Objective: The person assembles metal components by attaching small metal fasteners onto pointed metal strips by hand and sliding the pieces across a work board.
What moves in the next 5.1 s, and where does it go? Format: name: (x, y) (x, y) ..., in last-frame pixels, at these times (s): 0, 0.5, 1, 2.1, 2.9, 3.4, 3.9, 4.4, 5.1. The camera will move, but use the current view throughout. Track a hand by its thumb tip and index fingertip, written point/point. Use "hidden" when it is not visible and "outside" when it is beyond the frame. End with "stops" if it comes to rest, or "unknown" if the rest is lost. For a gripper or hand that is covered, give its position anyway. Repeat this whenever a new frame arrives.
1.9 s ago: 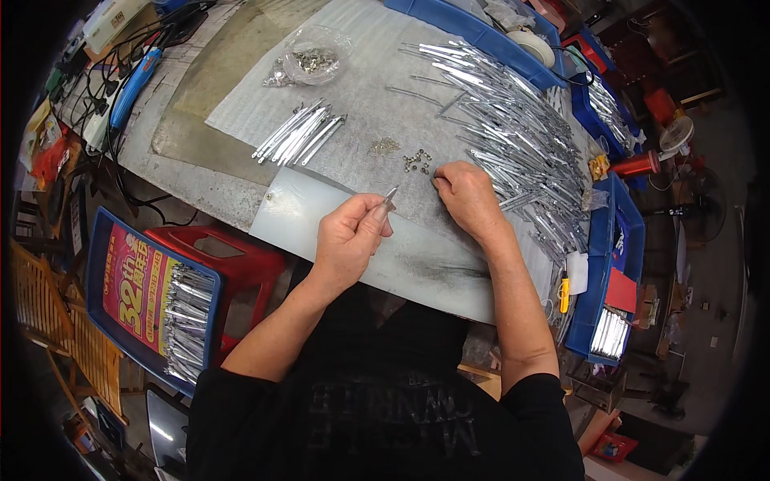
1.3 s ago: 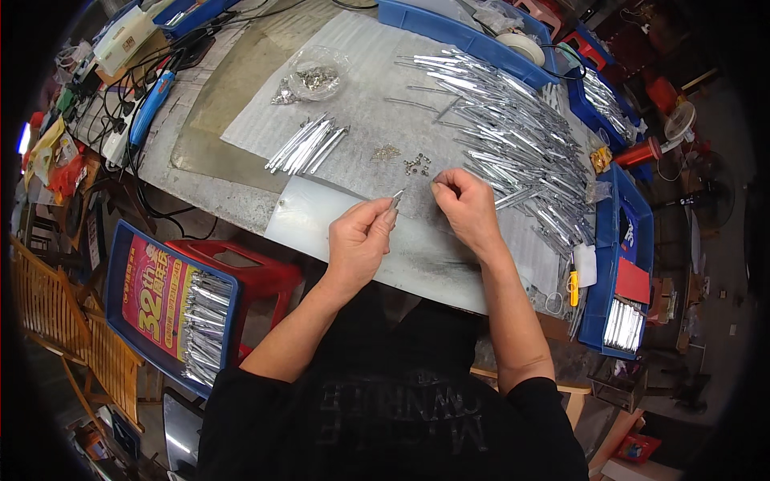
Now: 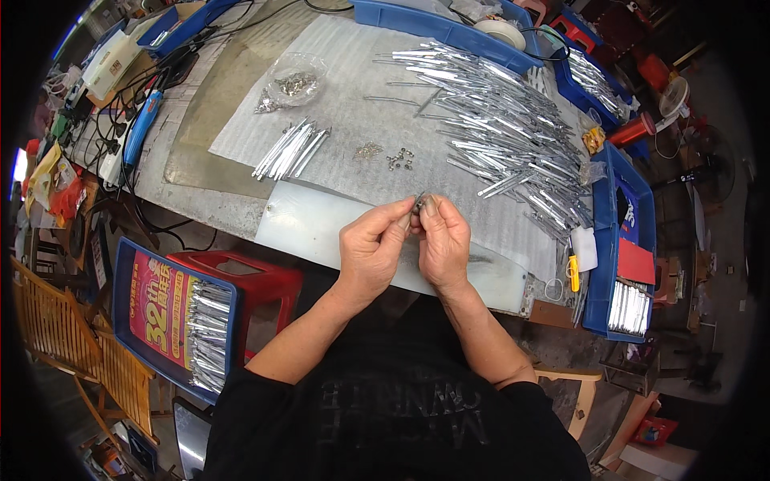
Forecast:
pointed silver metal strip: (414, 209) (412, 210) (416, 213) (428, 225) (447, 252) (428, 259) (487, 261) (447, 255) (291, 132)
small metal nut: (420, 202) (419, 201) (423, 203) (435, 213) hidden hidden hidden hidden hidden
left hand: (406, 217)/(412, 201) (409, 218)/(415, 199) (412, 222)/(418, 203) (422, 233)/(430, 214) (441, 253)/(450, 237) (401, 267)/(426, 254) (460, 274)/(480, 260) (427, 278)/(439, 265) (294, 148)/(301, 135)
right hand: (428, 202)/(411, 206) (435, 194)/(418, 203) (434, 196)/(430, 197) (436, 218)/(438, 221) (459, 241)/(460, 244) (500, 264)/(499, 258) (503, 274)/(502, 269) (503, 273)/(502, 268) (508, 271)/(504, 265)

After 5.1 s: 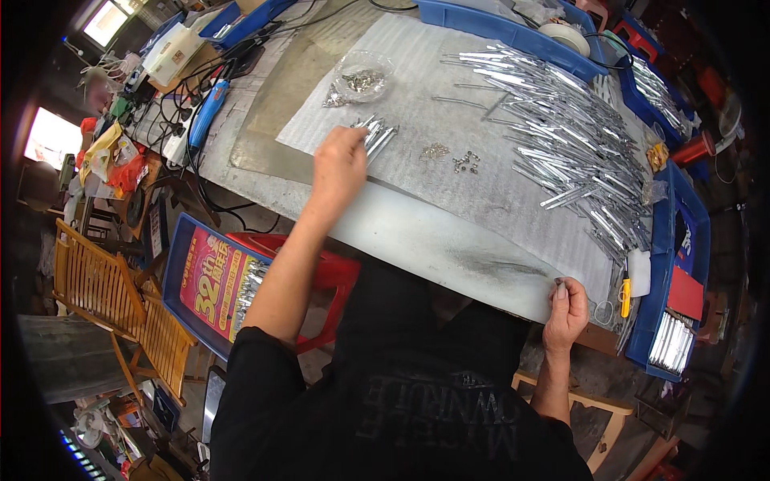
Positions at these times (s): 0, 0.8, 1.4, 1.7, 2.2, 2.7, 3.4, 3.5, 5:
pointed silver metal strip: (462, 102) (462, 102) (470, 110) (495, 240) (469, 255) (435, 237) (428, 229) (427, 227) (452, 224)
left hand: (361, 143)/(368, 131) (395, 111)/(397, 103) (458, 113)/(456, 109) (469, 244)/(480, 230) (466, 260)/(468, 253) (431, 243)/(427, 240) (425, 236)/(425, 229) (424, 235)/(424, 227) (451, 234)/(451, 227)
right hand: (561, 287)/(558, 280) (555, 287)/(555, 282) (553, 287)/(553, 284) (533, 279)/(537, 268) (485, 247)/(481, 246) (457, 184)/(457, 178) (448, 184)/(449, 183) (449, 183)/(449, 181) (462, 227)/(462, 224)

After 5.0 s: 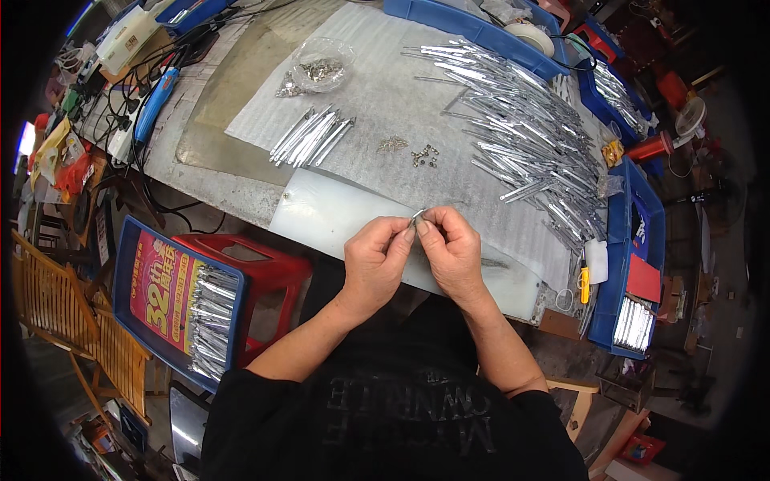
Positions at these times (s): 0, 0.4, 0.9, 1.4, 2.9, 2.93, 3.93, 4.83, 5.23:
pointed silver metal strip: (413, 220) (416, 224) (416, 216) (402, 207) (406, 206) (407, 205) (430, 221) stops
left hand: (411, 230)/(411, 223) (413, 232)/(412, 224) (413, 228)/(416, 221) (399, 219)/(401, 211) (405, 218)/(406, 200) (405, 218)/(406, 199) (425, 228)/(434, 209) stops
right hand: (422, 223)/(422, 219) (423, 220)/(423, 222) (428, 212)/(422, 216) (461, 176)/(458, 176) (446, 203)/(445, 202) (445, 203)/(444, 202) (443, 214)/(437, 214) (443, 211)/(428, 215) (446, 208)/(441, 207)

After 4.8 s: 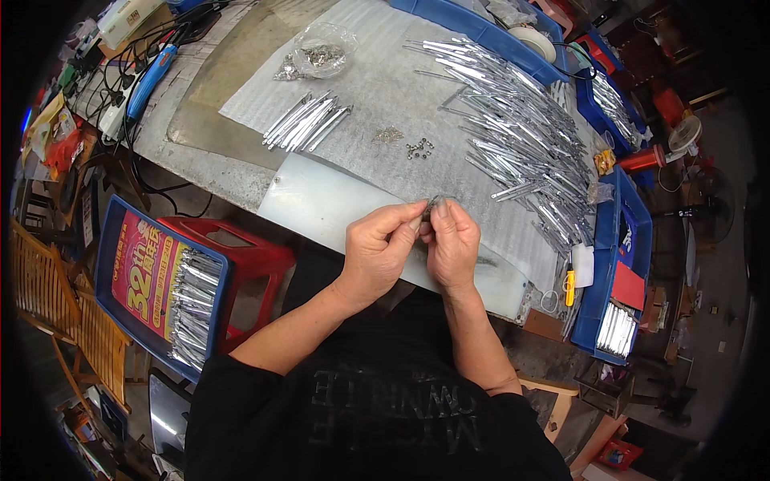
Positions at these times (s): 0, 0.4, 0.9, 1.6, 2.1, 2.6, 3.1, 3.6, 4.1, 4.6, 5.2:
pointed silver metal strip: (425, 213) (425, 212) (426, 214) (429, 218) (431, 224) (443, 236) (453, 243) (457, 245) (422, 253) (461, 251) (491, 257)
left hand: (417, 219)/(424, 201) (419, 222)/(426, 205) (421, 224)/(428, 206) (422, 224)/(429, 207) (425, 229)/(433, 212) (434, 239)/(446, 225) (443, 250)/(453, 234) (443, 250)/(454, 240) (396, 264)/(424, 252) (434, 263)/(460, 253) (469, 268)/(480, 259)
right hand: (437, 204)/(421, 207) (439, 201)/(433, 200) (447, 202)/(440, 199) (436, 211)/(435, 211) (436, 216)/(439, 220) (449, 227)/(449, 230) unknown

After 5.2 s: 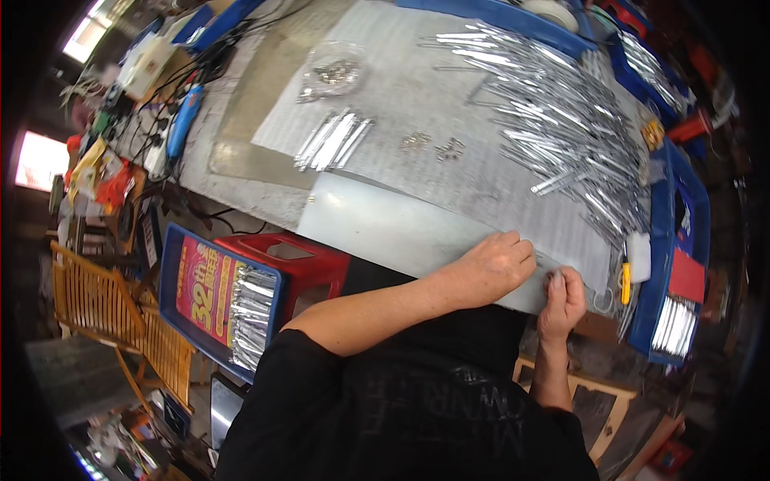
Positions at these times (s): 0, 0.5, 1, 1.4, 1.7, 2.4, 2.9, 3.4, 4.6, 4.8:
pointed silver metal strip: (535, 255) (316, 121) hidden hidden hidden hidden hidden hidden hidden hidden
pointed silver metal strip: (480, 87) (480, 87) (480, 87) (480, 87) (477, 86) (465, 203) (471, 249) (416, 214) (410, 201) (409, 199)
small metal screw: hidden hidden hidden hidden hidden hidden hidden hidden (432, 181) (429, 198)
left hand: (512, 269)/(523, 258) (313, 125)/(314, 117) (333, 115)/(332, 107) (461, 97)/(456, 91) (465, 94)/(458, 91) (426, 209)/(434, 206) (454, 257)/(456, 242) (416, 223)/(418, 216) unknown
right hand: (556, 272)/(551, 273) (557, 267)/(549, 272) (552, 270)/(547, 273) (545, 272)/(543, 276) (543, 272)/(543, 275) (523, 255)/(526, 245) (492, 235)/(489, 236) (456, 177)/(455, 169) (437, 185)/(438, 184) (434, 201)/(434, 203)

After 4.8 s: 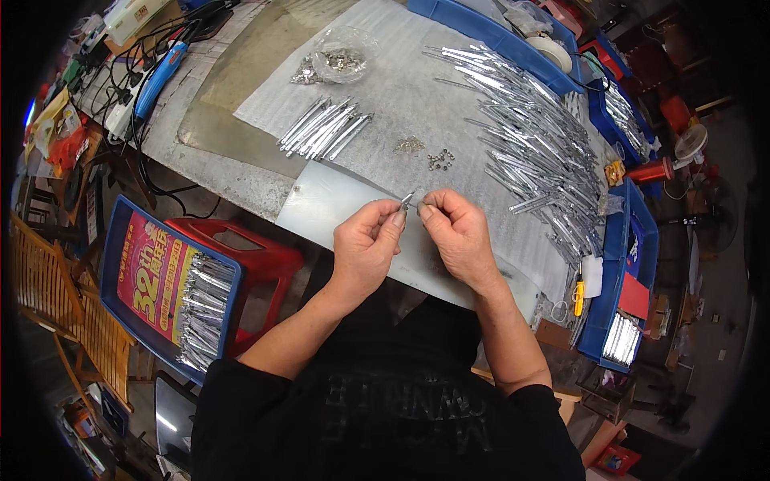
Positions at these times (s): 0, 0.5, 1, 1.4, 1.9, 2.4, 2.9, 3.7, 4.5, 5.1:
pointed silver metal strip: (404, 203) (413, 212) (414, 214) (415, 216) (415, 214) (419, 215) (414, 212) (417, 215) (417, 220) (415, 212)
right hand: (426, 209)/(423, 210) (425, 214)/(422, 213) (428, 219)/(428, 214) (427, 218)/(428, 215) (427, 219)/(423, 215) (435, 207)/(425, 219) (472, 186)/(469, 184) (458, 166)/(459, 164) (466, 179)/(467, 175) (459, 171)/(463, 172)

